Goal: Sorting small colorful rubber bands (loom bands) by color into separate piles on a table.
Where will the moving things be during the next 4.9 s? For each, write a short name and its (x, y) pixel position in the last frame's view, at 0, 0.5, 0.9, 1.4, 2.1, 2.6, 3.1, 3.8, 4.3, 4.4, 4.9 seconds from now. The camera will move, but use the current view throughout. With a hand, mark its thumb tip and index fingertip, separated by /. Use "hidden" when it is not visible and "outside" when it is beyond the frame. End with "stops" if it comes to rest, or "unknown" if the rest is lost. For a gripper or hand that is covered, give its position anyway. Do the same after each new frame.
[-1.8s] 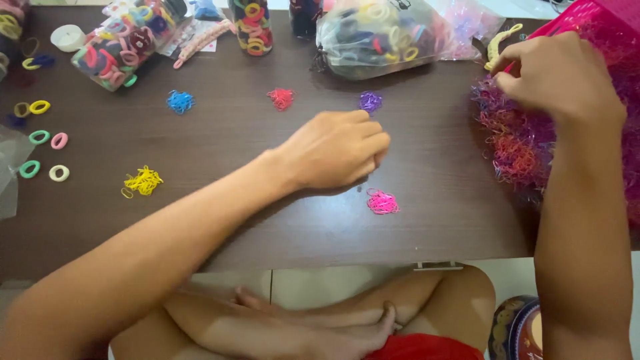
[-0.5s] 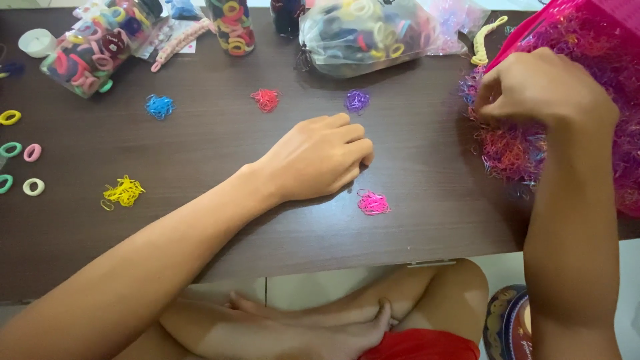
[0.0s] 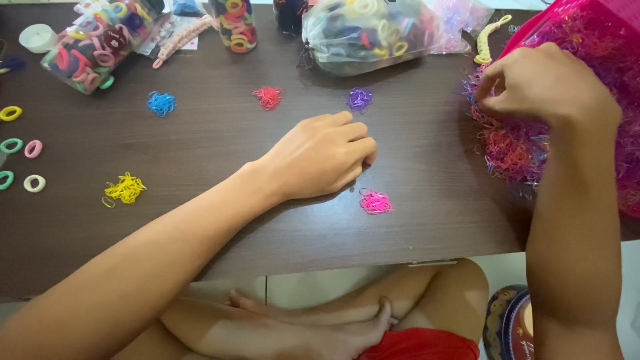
small pink rubber band: hidden hidden hidden (438, 118) (438, 133) (386, 189) hidden hidden hidden hidden hidden
left hand: (363, 157)/(360, 159) (362, 159)/(360, 158) (363, 161)/(362, 159) (363, 161)/(361, 158) (362, 161)/(361, 159) (362, 165)/(359, 158) (393, 228)/(380, 191) (392, 216)/(380, 196) (394, 218)/(382, 188) (394, 217)/(382, 188) (384, 154)/(373, 127)
right hand: (499, 107)/(486, 100) (493, 114)/(476, 104) (486, 113)/(472, 100) (460, 113)/(448, 102) (454, 132)/(453, 131) (400, 186)/(390, 188) (460, 68)/(457, 55) (482, 98)/(467, 89) (468, 109)/(468, 93) (469, 110)/(470, 96) (430, 87)/(430, 79)

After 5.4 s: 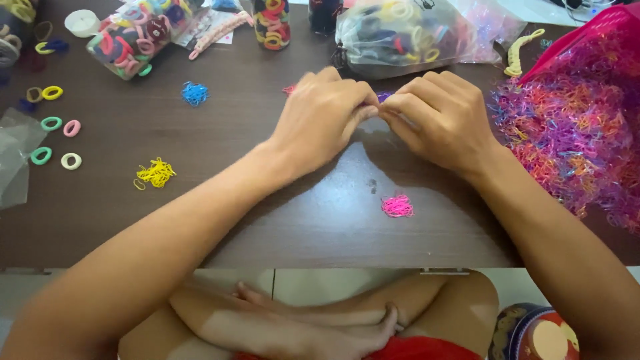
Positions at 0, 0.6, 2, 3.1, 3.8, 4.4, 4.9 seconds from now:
small blue rubber band: (379, 108) (192, 87) hidden hidden hidden hidden hidden
small red rubber band: hidden hidden hidden (384, 110) (363, 110) (300, 79) hidden
left hand: (366, 106)/(363, 103) (176, 87)/(180, 58) (378, 171)/(372, 165) (372, 125)/(371, 110) (358, 106)/(354, 107) (294, 73)/(290, 69) (293, 67)/(280, 68)
right hand: (382, 105)/(390, 104) (406, 90)/(413, 81) (509, 85)/(503, 83) (391, 114)/(410, 105) (377, 113)/(386, 111) (470, 51)/(468, 28) (500, 106)/(486, 98)

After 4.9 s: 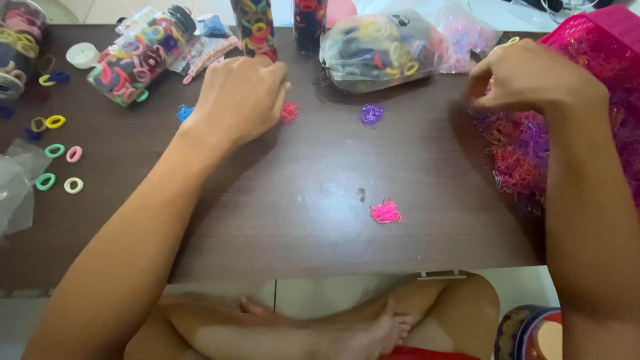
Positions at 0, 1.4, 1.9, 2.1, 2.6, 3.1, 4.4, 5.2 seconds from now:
small purple rubber band: hidden (406, 119) (387, 129) (380, 108) hidden hidden hidden hidden
left hand: (280, 83)/(268, 85) (336, 112)/(330, 110) (335, 114)/(326, 114) (335, 115)/(327, 114) (334, 118)/(326, 114) (334, 120)/(324, 116) (419, 268)/(397, 245) (411, 250)/(390, 236)
right hand: (485, 107)/(470, 100) (423, 122)/(419, 110) (387, 127)/(406, 120) (382, 107)/(399, 103) (397, 111)/(393, 92) (369, 126)/(368, 112) (492, 105)/(494, 104) (522, 117)/(501, 108)

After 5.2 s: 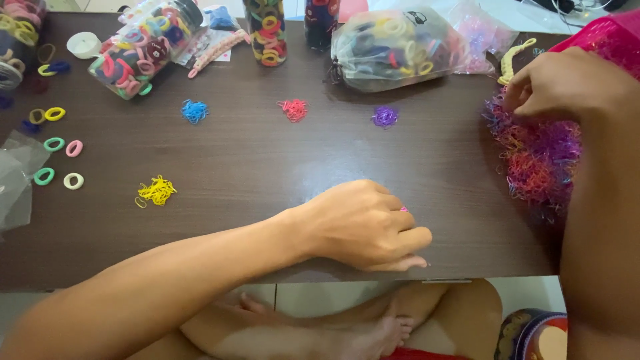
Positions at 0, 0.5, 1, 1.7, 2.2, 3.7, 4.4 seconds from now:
small yellow rubber band: hidden hidden hidden (447, 96) (382, 132) hidden hidden
left hand: (421, 253)/(400, 237) (421, 252)/(398, 236) (413, 234)/(390, 219) (404, 178)/(392, 160) (379, 133)/(371, 127) (161, 190)/(143, 161) (165, 198)/(160, 174)
right hand: (531, 119)/(510, 109) (527, 117)/(511, 111) (514, 110)/(503, 104) (461, 100)/(454, 93) (394, 136)/(390, 130) (411, 105)/(408, 93) (508, 92)/(484, 84)

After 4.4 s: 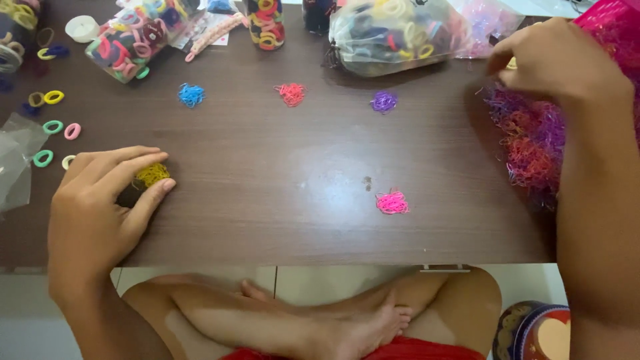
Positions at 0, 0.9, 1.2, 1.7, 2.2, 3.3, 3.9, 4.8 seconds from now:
small pink rubber band: hidden hidden hidden hidden (479, 92) (412, 196) (402, 198) hidden
right hand: (517, 79)/(493, 71) (489, 74)/(493, 64) (528, 98)/(536, 94) (500, 92)/(491, 80) (499, 96)/(498, 88) (427, 202)/(408, 190) (411, 202)/(401, 199) (499, 104)/(485, 100)

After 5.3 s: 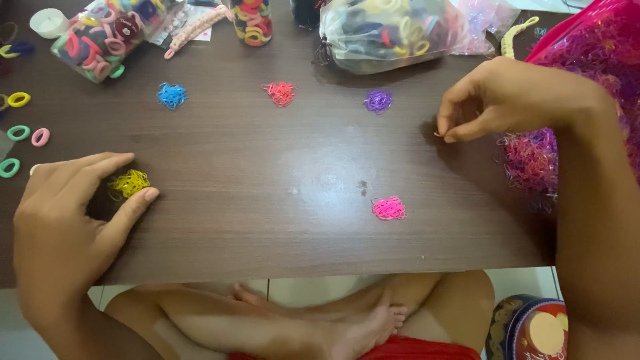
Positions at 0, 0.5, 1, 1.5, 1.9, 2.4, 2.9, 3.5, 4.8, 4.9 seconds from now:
small orange-pink rubber band: (438, 135) (430, 146) hidden hidden hidden hidden hidden hidden hidden hidden
small pink rubber band: hidden hidden hidden hidden hidden (417, 177) (404, 197) hidden hidden hidden
small light blue rubber band: hidden hidden hidden hidden hidden hidden hidden hidden (408, 115) (392, 122)
left hand: (145, 195)/(124, 159) (145, 196)/(124, 160) (144, 196)/(122, 162) (143, 195)/(119, 162) (143, 196)/(120, 163) (145, 198)/(122, 163) (143, 195)/(121, 160) (137, 190)/(104, 147) (393, 132)/(394, 109) (390, 126)/(388, 111)
right hand: (459, 137)/(448, 134) (455, 151)/(439, 143) (512, 88)/(503, 79) (501, 111)/(492, 95) (501, 111)/(492, 101) (432, 170)/(424, 172) (420, 193)/(407, 185) (476, 59)/(467, 48) (428, 117)/(421, 110) (411, 122)/(405, 116)

